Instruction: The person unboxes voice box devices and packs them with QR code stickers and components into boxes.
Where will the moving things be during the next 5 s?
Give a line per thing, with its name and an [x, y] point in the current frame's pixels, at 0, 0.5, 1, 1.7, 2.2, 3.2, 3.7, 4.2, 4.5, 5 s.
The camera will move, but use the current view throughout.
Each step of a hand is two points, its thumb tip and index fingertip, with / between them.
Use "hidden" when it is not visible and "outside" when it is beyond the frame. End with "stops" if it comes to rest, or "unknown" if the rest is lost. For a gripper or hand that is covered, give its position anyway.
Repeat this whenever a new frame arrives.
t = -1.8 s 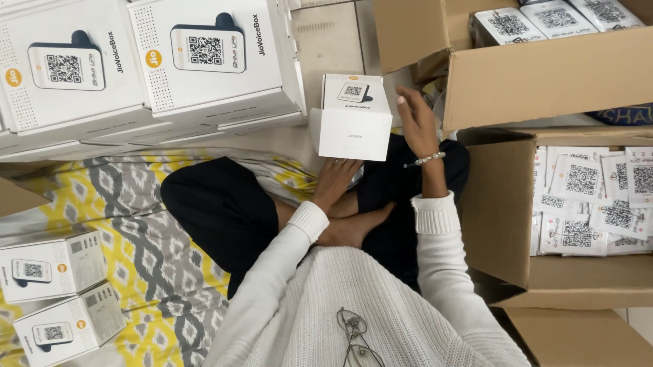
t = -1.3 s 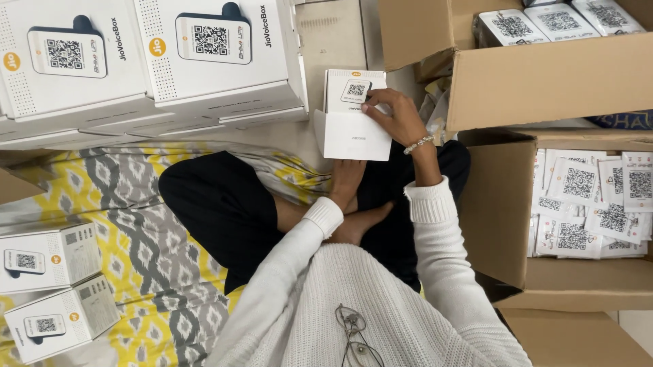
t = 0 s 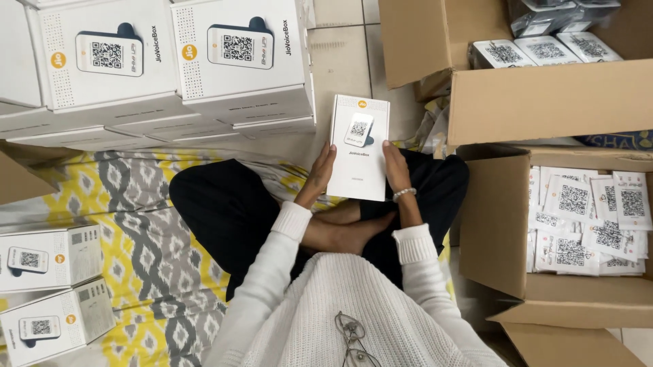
white JioVoiceBox box: [358, 143] [368, 127] [365, 116] [366, 119] [365, 154] outside outside outside outside hidden
left hand: [334, 147]/[332, 137] [336, 97]/[336, 100] [332, 87]/[334, 91] [349, 136]/[330, 111] [331, 155]/[341, 156] [255, 195]/[250, 181] [254, 189]/[253, 185] [257, 193]/[255, 191] [253, 192]/[252, 190] [234, 170]/[227, 162]
right hand: [387, 143]/[384, 142] [421, 100]/[402, 129] [397, 109]/[398, 118] [398, 110]/[411, 93] [391, 167]/[396, 145] [438, 35]/[392, 1] outside unknown

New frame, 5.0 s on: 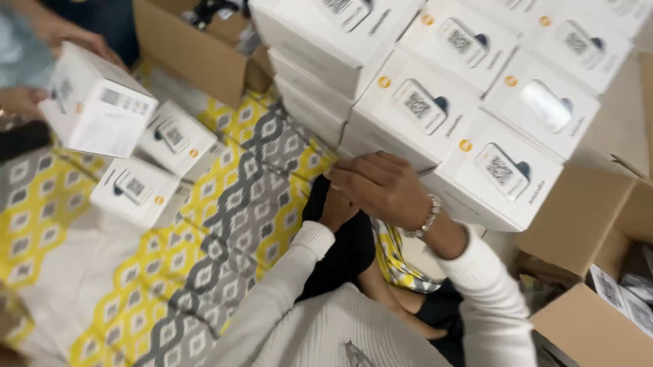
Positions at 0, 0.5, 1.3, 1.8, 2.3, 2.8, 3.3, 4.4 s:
white JioVoiceBox box: [97, 102] [97, 102] [195, 164] [496, 290] [553, 276] [535, 265] [551, 274] [531, 266]
left hand: [360, 193]/[360, 184] [271, 183]/[256, 170] [228, 200]/[155, 156] [341, 280]/[408, 265] [437, 285]/[457, 247] [420, 264]/[427, 236] [423, 277]/[429, 266] [426, 284]/[435, 277]
right hand: [339, 173]/[335, 165] [305, 192]/[304, 187] [324, 179]/[316, 169] [402, 310]/[434, 263] [461, 280]/[456, 273] [455, 280]/[450, 277] [474, 293]/[470, 284] [480, 237]/[493, 226]

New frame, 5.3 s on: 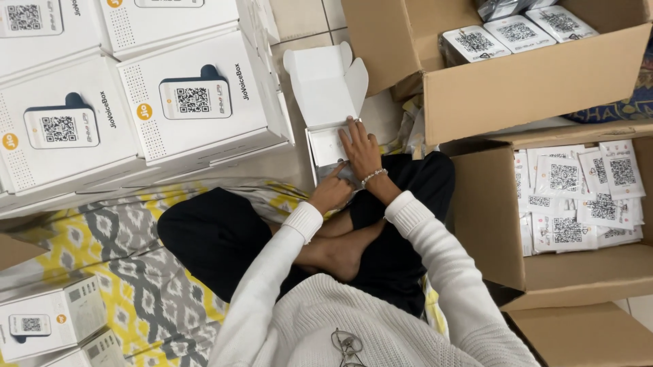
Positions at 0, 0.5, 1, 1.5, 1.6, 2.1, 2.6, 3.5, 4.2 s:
white JioVoiceBox box: [337, 153] [331, 148] [331, 153] [328, 168] [328, 168] [328, 174] [339, 154] [334, 145] [334, 145]
plastic-wrapped voice box device with QR code: hidden hidden outside outside outside outside [429, 113] [340, 225] [326, 228]
left hand: [346, 190]/[345, 194] [347, 189]/[345, 189] [352, 194]/[346, 189] [357, 190]/[348, 185] [357, 191]/[348, 185] [359, 197]/[346, 191] [350, 174]/[358, 169] [328, 225]/[328, 210] [312, 222]/[308, 205]
right hand: [353, 147]/[343, 124] [348, 153]/[345, 128] [418, 86]/[409, 75] outside outside outside [423, 129]/[452, 101] [354, 236]/[351, 218] [357, 223]/[346, 216]

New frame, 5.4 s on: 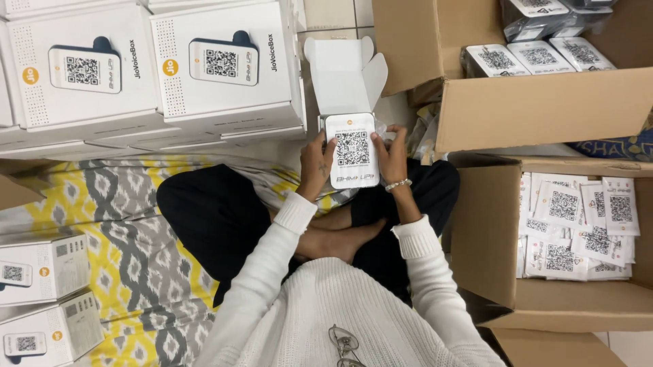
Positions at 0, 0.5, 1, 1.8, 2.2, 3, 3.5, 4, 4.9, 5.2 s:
white QR code sticker packet: hidden hidden hidden hidden [579, 227] [642, 217] [408, 155] [354, 156] stops
left hand: [337, 140]/[332, 133] [342, 148]/[324, 130] [351, 149]/[333, 127] [459, 196]/[478, 189] [536, 276]/[548, 255] [537, 263]/[540, 242] [375, 154]/[370, 150] [359, 122]/[356, 120] [328, 101]/[312, 70] [333, 124]/[322, 102]
right hand: [374, 135]/[389, 129] [365, 143]/[374, 130] [358, 149]/[370, 126] [633, 230]/[615, 215] [577, 232]/[601, 257] outside [413, 181]/[413, 178] [350, 178]/[354, 156] [349, 156]/[359, 135] [396, 117]/[413, 108]

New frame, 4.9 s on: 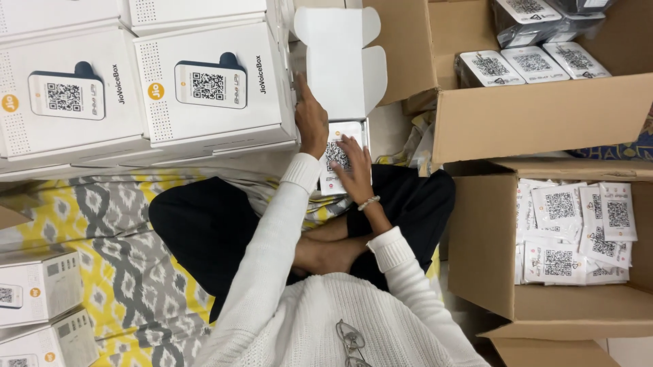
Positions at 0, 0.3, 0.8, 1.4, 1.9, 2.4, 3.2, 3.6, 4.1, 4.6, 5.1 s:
white JioVoiceBox box: [343, 141] [343, 146] [350, 149] [349, 150] [349, 145] [352, 144] [350, 140] [343, 154] [346, 153] [344, 150] [348, 158]
white QR code sticker packet: [341, 157] [341, 159] [345, 180] [343, 187] hidden hidden hidden hidden hidden hidden hidden
left hand: [312, 105]/[293, 73] [317, 129]/[305, 107] [322, 160]/[314, 157] [323, 169]/[316, 165] [327, 170]/[316, 144] [332, 184]/[320, 162] [332, 176]/[314, 157] [330, 181]/[311, 162] [299, 201]/[292, 181] [323, 166]/[318, 152] [305, 149]/[312, 142]
right hand: [335, 162]/[344, 139] [381, 121]/[399, 111] [374, 160]/[374, 152] [367, 167]/[368, 162] [366, 168]/[367, 164] [357, 188]/[366, 170] [403, 124]/[399, 112] [345, 162]/[351, 154] [343, 165]/[380, 131] [370, 152]/[370, 140] [406, 142]/[377, 130]

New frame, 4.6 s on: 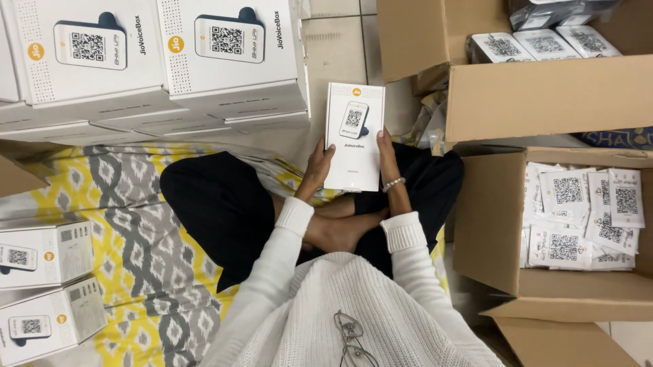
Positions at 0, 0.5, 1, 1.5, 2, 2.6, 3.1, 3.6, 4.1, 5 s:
white JioVoiceBox box: [354, 135] [359, 137] [364, 112] [364, 117] [363, 150] [401, 112] outside outside outside hidden
left hand: [333, 147]/[329, 134] [319, 123]/[325, 120] [340, 108]/[334, 83] [334, 126]/[339, 115] [339, 150]/[348, 154] [349, 191]/[330, 130] [230, 192]/[228, 187] [231, 193]/[230, 190] [223, 194]/[222, 189] [85, 284]/[42, 312]
right hand: [381, 135]/[381, 124] [420, 118]/[391, 109] [396, 102]/[392, 95] [378, 131]/[399, 106] [388, 171]/[401, 149] [424, 181]/[406, 137] outside outside [34, 63]/outside [185, 240]/[181, 237]

